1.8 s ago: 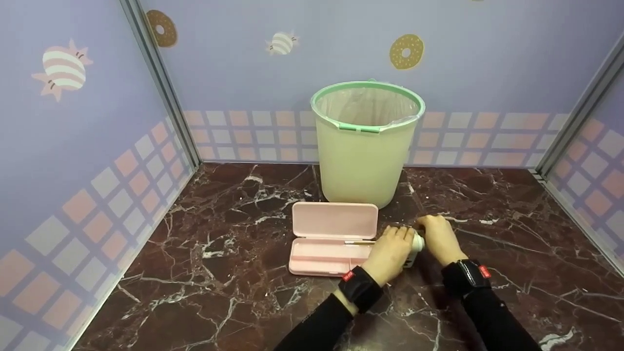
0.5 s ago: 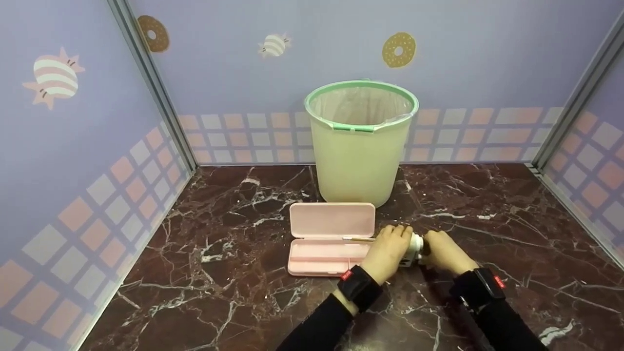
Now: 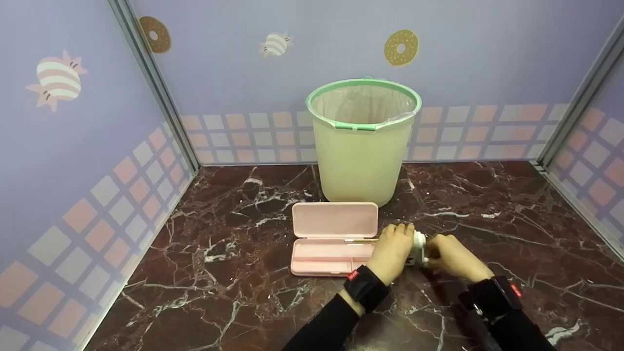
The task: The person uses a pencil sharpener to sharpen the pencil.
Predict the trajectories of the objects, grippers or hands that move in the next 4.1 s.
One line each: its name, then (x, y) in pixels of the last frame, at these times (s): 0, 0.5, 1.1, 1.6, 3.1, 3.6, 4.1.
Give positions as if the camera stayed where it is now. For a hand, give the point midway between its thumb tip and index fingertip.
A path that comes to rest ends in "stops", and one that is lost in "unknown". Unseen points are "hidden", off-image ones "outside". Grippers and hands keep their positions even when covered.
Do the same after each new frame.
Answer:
right hand: (422, 258) (427, 262) (430, 250) (429, 234) (418, 225) unknown

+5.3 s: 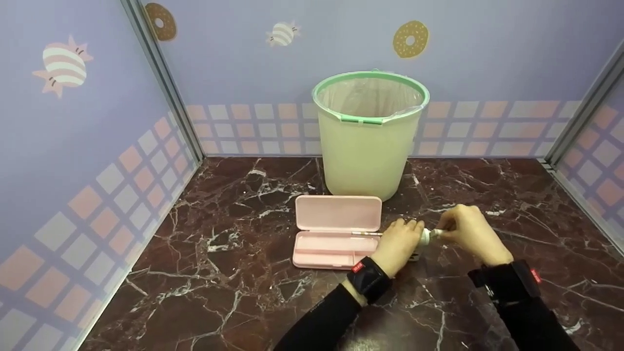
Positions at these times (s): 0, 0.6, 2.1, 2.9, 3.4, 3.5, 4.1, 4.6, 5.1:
right hand: (434, 230) (432, 221) (424, 224) (425, 253) (431, 257) (434, 256) (434, 249) (434, 241) (434, 236)

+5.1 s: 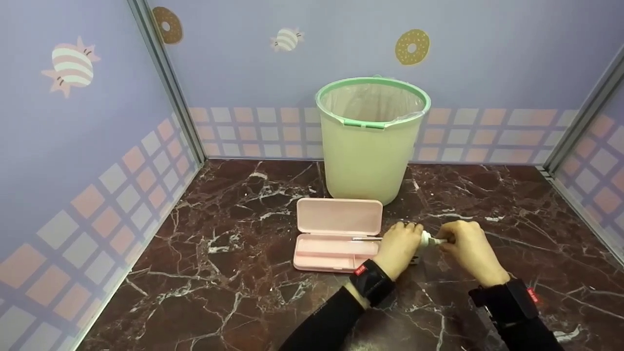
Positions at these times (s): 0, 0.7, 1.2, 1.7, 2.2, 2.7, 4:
right hand: (434, 240) (431, 221) (430, 219) (430, 217) (429, 217) stops

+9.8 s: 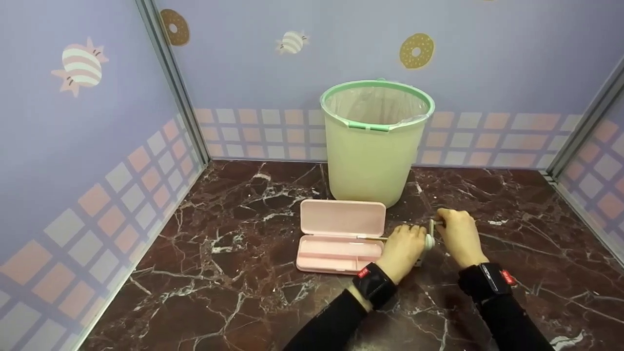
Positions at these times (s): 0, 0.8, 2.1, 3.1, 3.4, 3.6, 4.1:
right hand: (432, 219) (429, 224) (427, 257) (438, 260) (438, 256) (438, 250) (438, 240)

